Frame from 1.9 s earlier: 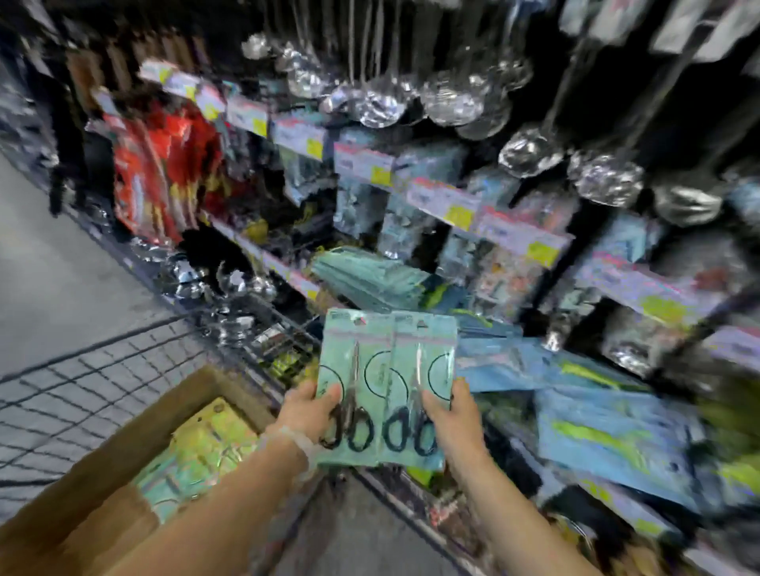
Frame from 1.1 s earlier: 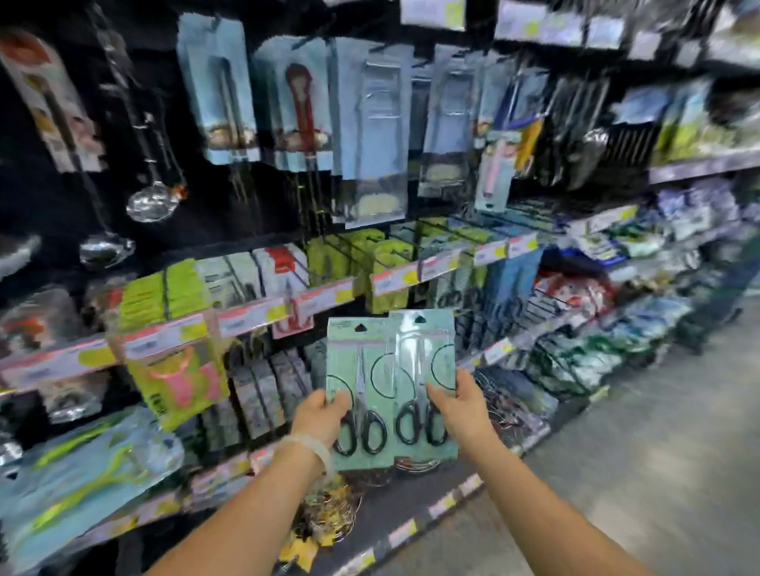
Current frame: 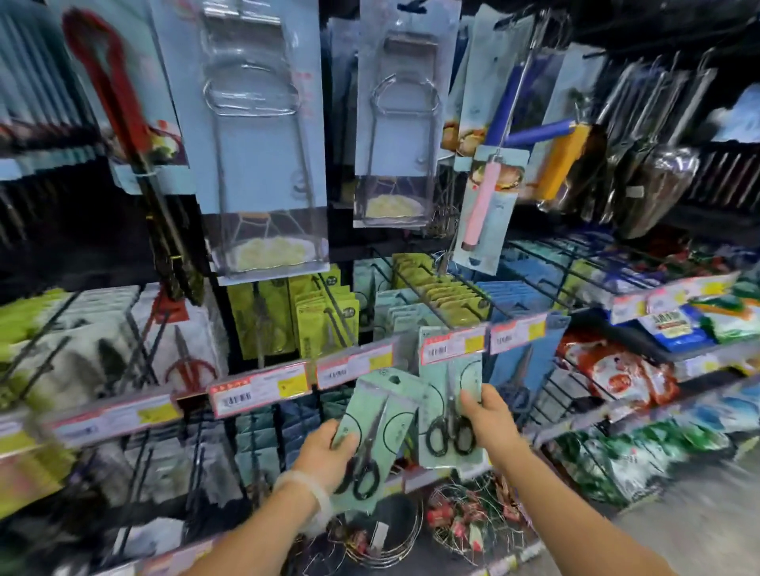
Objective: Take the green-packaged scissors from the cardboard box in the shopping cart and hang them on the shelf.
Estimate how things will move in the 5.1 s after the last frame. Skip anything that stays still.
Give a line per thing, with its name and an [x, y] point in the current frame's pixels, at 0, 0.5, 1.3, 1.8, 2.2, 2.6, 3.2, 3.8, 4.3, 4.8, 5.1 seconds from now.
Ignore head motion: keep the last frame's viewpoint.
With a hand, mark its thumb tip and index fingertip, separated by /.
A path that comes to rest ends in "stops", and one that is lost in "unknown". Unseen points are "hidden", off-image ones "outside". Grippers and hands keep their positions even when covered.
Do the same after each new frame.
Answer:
green-packaged black-handled scissors: [450, 401] [449, 417] [434, 379] [436, 328] hidden hidden hidden hidden hidden hidden hidden
green-packaged black-handled scissors: [373, 439] [375, 442] [379, 438] [413, 428] [421, 412] [404, 369] hidden hidden hidden hidden hidden
left hand: [356, 431]/[360, 428] [368, 440]/[371, 449] [382, 433]/[383, 438] [419, 435]/[422, 431] [427, 402]/[425, 404] [416, 407]/[372, 390] outside unknown
right hand: [458, 390]/[467, 397] [445, 400]/[454, 414] [438, 366]/[436, 373] [443, 405]/[464, 410] [448, 370]/[446, 366] [431, 367]/[441, 366] outside/[113, 565] unknown

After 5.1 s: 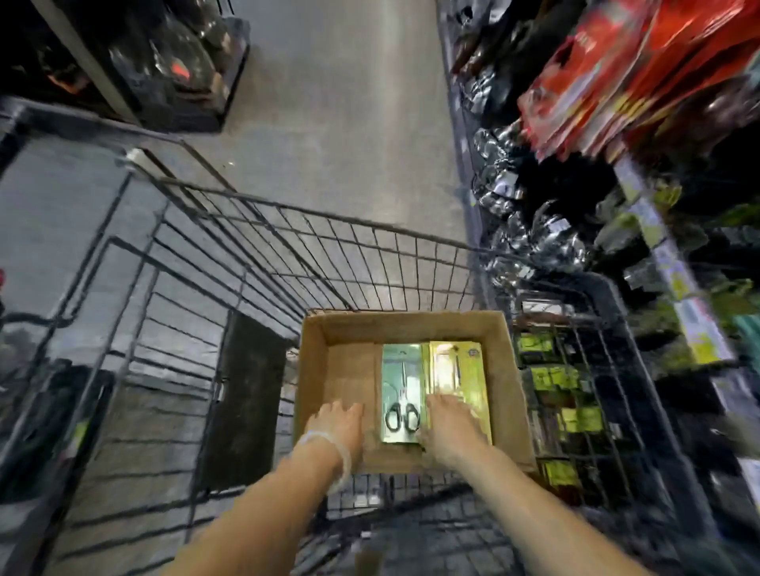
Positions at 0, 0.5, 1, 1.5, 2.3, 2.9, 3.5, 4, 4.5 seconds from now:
green-packaged black-handled scissors: [401, 392] [401, 392] [376, 385] [359, 379] outside hidden hidden hidden hidden
green-packaged black-handled scissors: hidden hidden [399, 368] [409, 381] outside hidden hidden hidden hidden
left hand: [360, 445]/[357, 402] [393, 392]/[391, 390] [376, 385]/[373, 383] [355, 381]/[355, 377] outside unknown
right hand: [419, 430]/[425, 396] [409, 402]/[414, 381] [398, 388]/[410, 376] [423, 380]/[420, 381] outside unknown

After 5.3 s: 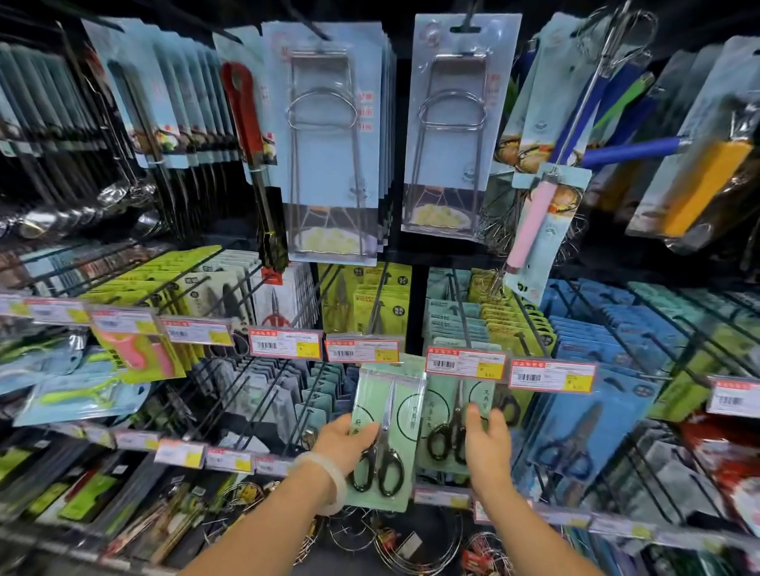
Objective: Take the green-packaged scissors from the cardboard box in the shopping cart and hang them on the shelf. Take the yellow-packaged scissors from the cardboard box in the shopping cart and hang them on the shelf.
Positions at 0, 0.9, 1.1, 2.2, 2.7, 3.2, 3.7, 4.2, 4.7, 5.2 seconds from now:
green-packaged black-handled scissors: [385, 432] [399, 438] [426, 441] [451, 383] [441, 371] stops
green-packaged black-handled scissors: [458, 410] [459, 379] [459, 379] hidden hidden hidden hidden hidden hidden hidden
left hand: [373, 421]/[370, 431] [391, 428]/[391, 431] [417, 441]/[418, 442] [430, 382]/[415, 380] [275, 468]/[271, 423] outside outside outside outside outside
right hand: [472, 405]/[471, 417] [435, 412]/[436, 423] [443, 423]/[462, 439] unknown

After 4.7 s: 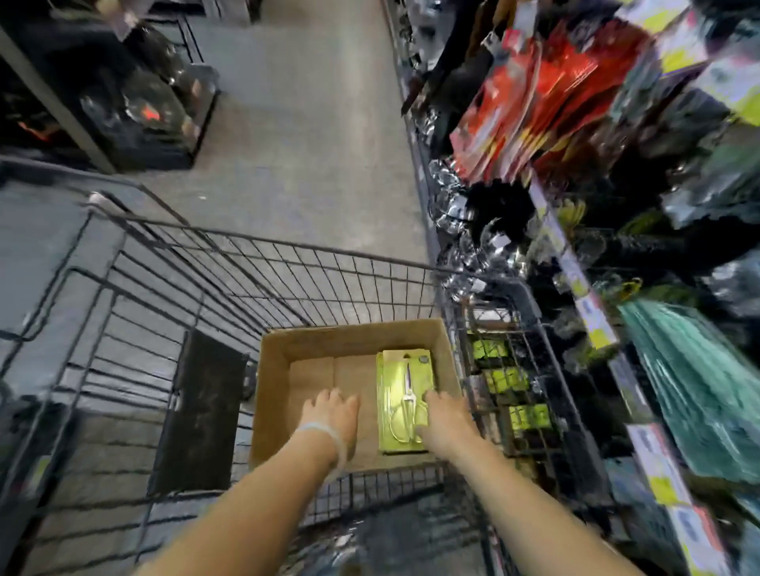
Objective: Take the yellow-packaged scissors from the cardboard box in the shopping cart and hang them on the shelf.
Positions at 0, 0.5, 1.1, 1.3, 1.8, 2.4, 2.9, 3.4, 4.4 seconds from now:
yellow-packaged gold-handled scissors: [406, 399] [406, 394] [363, 387] [337, 389] [331, 390] [420, 358] outside hidden hidden
yellow-packaged gold-handled scissors: hidden hidden [410, 378] [399, 383] [400, 392] [502, 383] hidden hidden hidden
left hand: [348, 437]/[351, 399] [340, 418]/[347, 403] [363, 382]/[351, 388] [335, 384]/[325, 388] [331, 384]/[321, 384] [420, 358]/[412, 345] outside unknown
right hand: [418, 423]/[426, 391] [399, 410]/[429, 387] [363, 399]/[377, 395] [384, 383]/[404, 384] [396, 405]/[423, 394] [485, 399]/[500, 388] unknown

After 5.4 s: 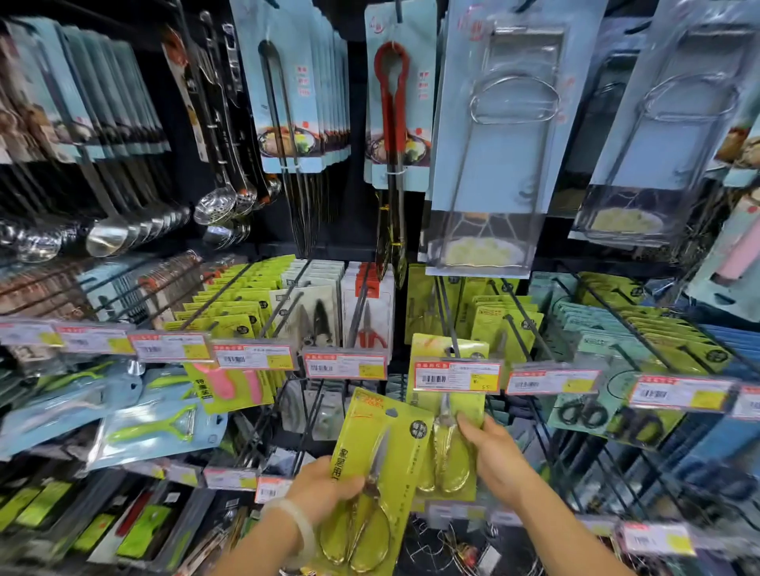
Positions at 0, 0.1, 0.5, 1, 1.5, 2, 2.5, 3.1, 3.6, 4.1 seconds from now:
yellow-packaged gold-handled scissors: [374, 481] [378, 478] [382, 479] [422, 462] [442, 433] [453, 358] stops
yellow-packaged gold-handled scissors: [446, 416] [447, 410] [444, 374] [434, 325] [434, 325] [434, 325] hidden hidden hidden hidden
left hand: [362, 482]/[361, 471] [367, 477]/[365, 467] [371, 474]/[369, 465] [406, 451]/[406, 451] [423, 419]/[424, 426] [402, 426]/[376, 408] [117, 526]/[103, 472] outside outside outside
right hand: [449, 406]/[461, 400] [452, 401]/[456, 393] [453, 385]/[457, 382] [441, 457]/[436, 441] [462, 422]/[456, 407] [449, 400]/[451, 400] [157, 503]/[160, 466] outside outside outside

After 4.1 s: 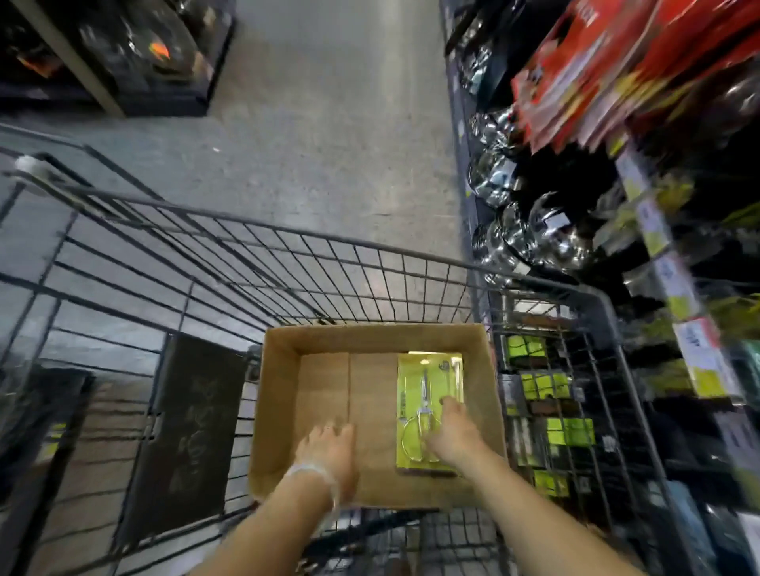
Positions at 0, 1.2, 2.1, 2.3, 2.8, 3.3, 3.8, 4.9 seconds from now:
yellow-packaged gold-handled scissors: [429, 411] [341, 406] [336, 384] [379, 363] outside hidden hidden hidden
yellow-packaged gold-handled scissors: hidden [434, 406] [434, 377] [476, 372] outside hidden hidden hidden
left hand: [352, 456]/[351, 421] [339, 402]/[333, 398] [334, 382]/[328, 374] [374, 364]/[368, 354] outside unknown
right hand: [420, 431]/[440, 399] [415, 428]/[459, 400] [425, 413]/[448, 388] [459, 405]/[510, 379] outside unknown

